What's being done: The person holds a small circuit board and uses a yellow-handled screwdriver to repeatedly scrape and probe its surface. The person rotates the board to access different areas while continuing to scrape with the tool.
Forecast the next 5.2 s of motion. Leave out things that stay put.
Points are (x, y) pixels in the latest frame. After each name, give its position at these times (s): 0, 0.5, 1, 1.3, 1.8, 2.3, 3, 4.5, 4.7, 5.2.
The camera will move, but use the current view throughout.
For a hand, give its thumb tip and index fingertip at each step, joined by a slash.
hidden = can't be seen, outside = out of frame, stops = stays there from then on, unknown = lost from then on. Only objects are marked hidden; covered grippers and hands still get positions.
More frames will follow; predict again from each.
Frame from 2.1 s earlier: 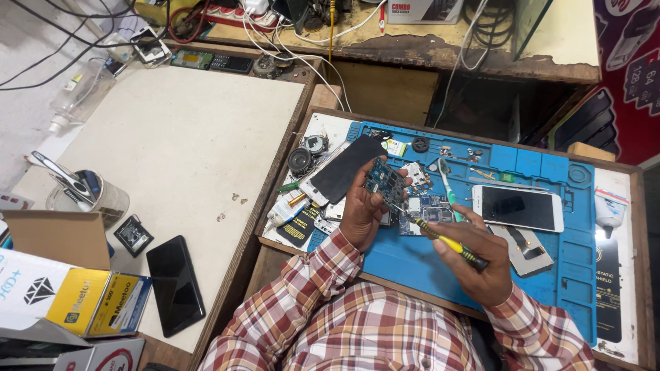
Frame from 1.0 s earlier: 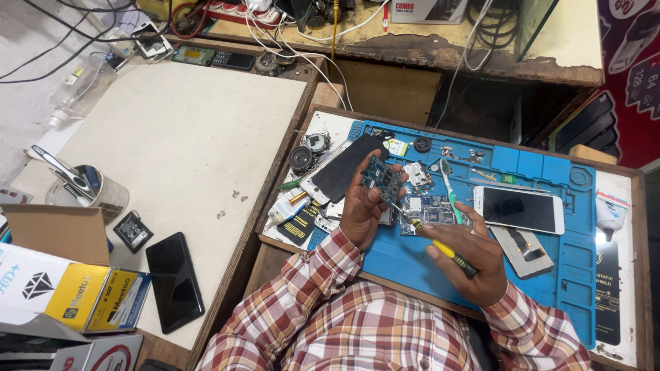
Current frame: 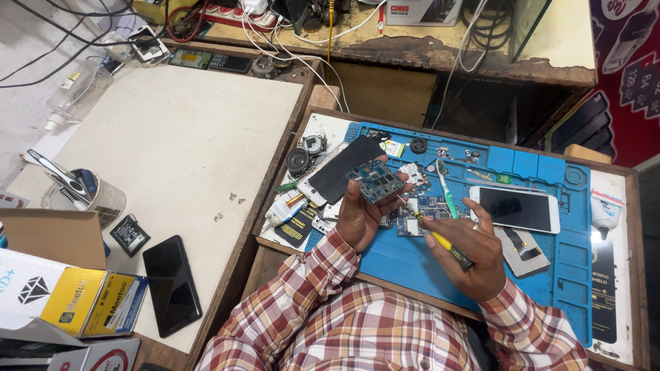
small blue-green circuit board: (376, 181) (378, 184) (380, 182) (380, 182) (373, 176) (393, 195) (372, 172) (394, 187) (372, 170) (393, 193)
yellow-handled screwdriver: (438, 238) (442, 233) (441, 233) (440, 234) (444, 232) (444, 229) (455, 239) (451, 243) (450, 249) (435, 238)
left hand: (349, 182)/(383, 158) (344, 176)/(395, 161) (346, 171)/(394, 157) (345, 169)/(392, 154) (340, 168)/(381, 150) (355, 176)/(408, 167) (338, 168)/(371, 146) (357, 174)/(404, 161) (340, 165)/(372, 144) (352, 178)/(408, 163)
right hand: (429, 241)/(426, 226) (431, 236)/(430, 217) (431, 236)/(428, 222) (430, 237)/(428, 221) (435, 233)/(433, 217) (436, 232)/(433, 215) (445, 236)/(444, 220) (440, 238)/(438, 227) (438, 242)/(439, 231) (428, 235)/(426, 220)

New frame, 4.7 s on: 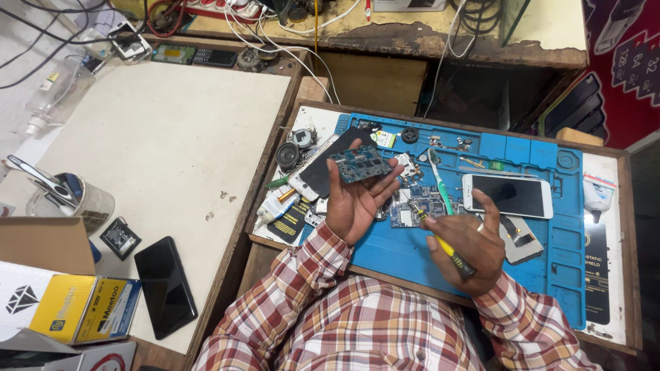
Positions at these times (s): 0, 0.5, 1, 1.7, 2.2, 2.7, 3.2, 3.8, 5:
small blue-green circuit board: (360, 164) (381, 187) (365, 166) (388, 184) (397, 192) (392, 183) (383, 184) (409, 216) (431, 211)
yellow-handled screwdriver: (440, 241) (425, 231) (431, 239) (431, 238) (440, 239) (424, 248) (439, 232) (461, 197) (474, 203)
left hand: (327, 161)/(360, 138) (339, 174)/(396, 156) (328, 163)/(371, 144) (342, 194)/(403, 169) (366, 210)/(409, 172) (366, 190)/(408, 168) (357, 201)/(403, 165) (369, 191)/(434, 203) (204, 83)/(168, 47)
right hand: (428, 235)/(428, 224) (418, 228)/(415, 213) (420, 235)/(419, 223) (422, 235)/(418, 223) (429, 234)/(424, 225) (413, 244)/(410, 232) (429, 231)/(427, 219) (451, 212)/(449, 195) (461, 198)/(451, 200)

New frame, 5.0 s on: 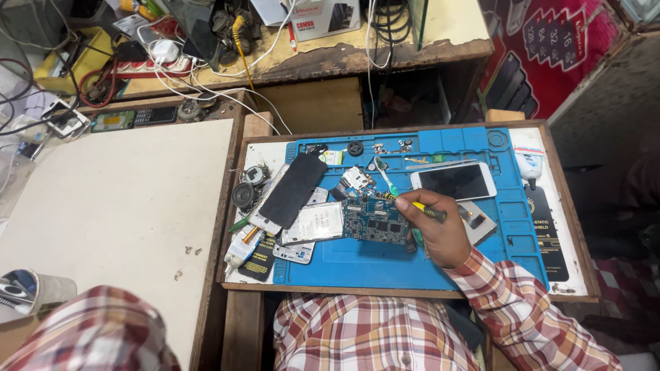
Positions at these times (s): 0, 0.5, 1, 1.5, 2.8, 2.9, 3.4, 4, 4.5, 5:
small blue-green circuit board: (376, 221) (379, 221) (375, 214) (376, 207) (331, 202) (336, 205) (331, 204) (328, 205) (325, 203) (317, 196)
yellow-handled screwdriver: (412, 204) (416, 206) (412, 200) (415, 196) (390, 232) (393, 220) (391, 236) (381, 238) (381, 233) (385, 229)
right hand: (399, 203)/(392, 205) (404, 204)/(397, 206) (406, 201)/(395, 202) (409, 197)/(397, 190) (395, 228)/(374, 216) (391, 225)/(375, 209) (385, 235)/(370, 222) (380, 237)/(371, 222) (378, 240)/(369, 226) (379, 233)/(374, 214)

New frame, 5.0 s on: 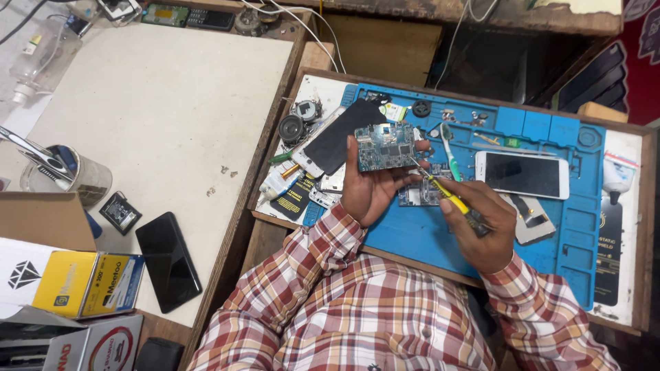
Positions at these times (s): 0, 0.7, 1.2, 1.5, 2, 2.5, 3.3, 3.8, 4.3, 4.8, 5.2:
yellow-handled screwdriver: (454, 200) (442, 206) (439, 207) (444, 204) (436, 210) (434, 211) (440, 205) (443, 206) (437, 210) stops
left hand: (346, 138)/(407, 132) (356, 140)/(399, 117) (352, 141)/(387, 119) (356, 145)/(390, 122) (334, 137)/(389, 119) (337, 135)/(394, 119) (358, 148)/(390, 119) (345, 138)/(405, 133) (345, 134)/(403, 121) (348, 140)/(400, 120) (378, 162)/(384, 115)
right hand: (446, 203)/(447, 182) (430, 208)/(431, 185) (427, 210)/(427, 187) (431, 206)/(433, 184) (425, 214)/(425, 191) (422, 215)/(422, 193) (428, 207)/(429, 185) (431, 209)/(431, 188) (424, 216)/(425, 192) (423, 216)/(423, 193) (420, 211)/(423, 188)

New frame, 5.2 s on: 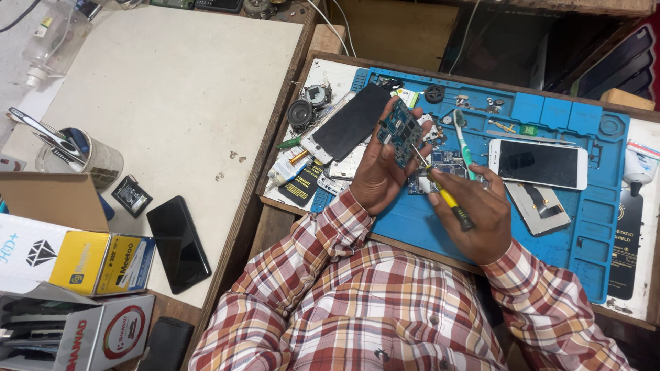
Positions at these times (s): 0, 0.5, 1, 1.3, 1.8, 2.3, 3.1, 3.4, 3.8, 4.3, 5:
small blue-green circuit board: (400, 132) (404, 134) (398, 132) (398, 134) (397, 139) (402, 144) (400, 147) (401, 145) (395, 138) stops
yellow-handled screwdriver: (444, 194) (448, 191) (455, 190) (455, 193) (470, 191) (487, 182) (494, 187) (495, 183) (477, 184) (468, 186) (467, 185)
left hand: (387, 147)/(395, 98) (389, 147)/(399, 99) (354, 118)/(416, 112) (356, 119)/(418, 113) (358, 121)/(420, 117) (366, 120)/(426, 125) (360, 121)/(426, 125) (360, 120)/(426, 123) (354, 116)/(420, 115) stops
right hand: (430, 197)/(434, 174) (434, 194)/(438, 170) (439, 196)/(449, 171) (440, 199)/(448, 176) (457, 192)/(462, 172) (478, 182)/(476, 164) (487, 181)/(481, 174) (488, 180)/(482, 173) (467, 182)/(466, 165) (454, 188)/(456, 167) (452, 189)/(454, 168)

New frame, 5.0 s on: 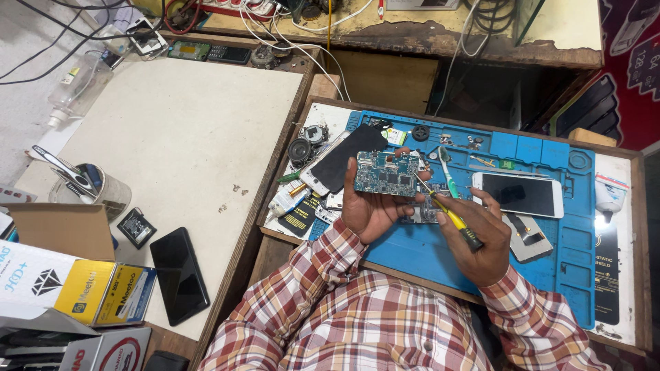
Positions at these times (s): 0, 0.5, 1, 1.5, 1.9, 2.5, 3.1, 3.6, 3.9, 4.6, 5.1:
small blue-green circuit board: (387, 173) (384, 174) (381, 177) (382, 175) (381, 178) (391, 177) (389, 174) (403, 184) (408, 186) (416, 192) (414, 189)
yellow-handled screwdriver: (452, 215) (451, 216) (447, 221) (451, 216) (448, 221) (452, 216) (452, 215) (443, 228) (440, 231) (434, 233) (430, 233)
left hand: (346, 158)/(406, 149) (345, 157)/(404, 148) (346, 156)/(406, 155) (344, 157)/(404, 151) (346, 156)/(404, 157) (352, 158)/(406, 149) (349, 158)/(404, 148) (364, 161)/(421, 160) (368, 162)/(427, 165) (375, 168)/(431, 169) (379, 169)/(431, 170)
right hand: (439, 219)/(439, 199) (440, 219)/(439, 201) (435, 223)/(433, 206) (439, 218)/(439, 201) (436, 222)/(434, 207) (439, 217)/(439, 200) (441, 216)/(441, 201) (432, 229)/(433, 213) (426, 233)/(427, 218) (423, 237)/(421, 221) (418, 234)/(418, 216)

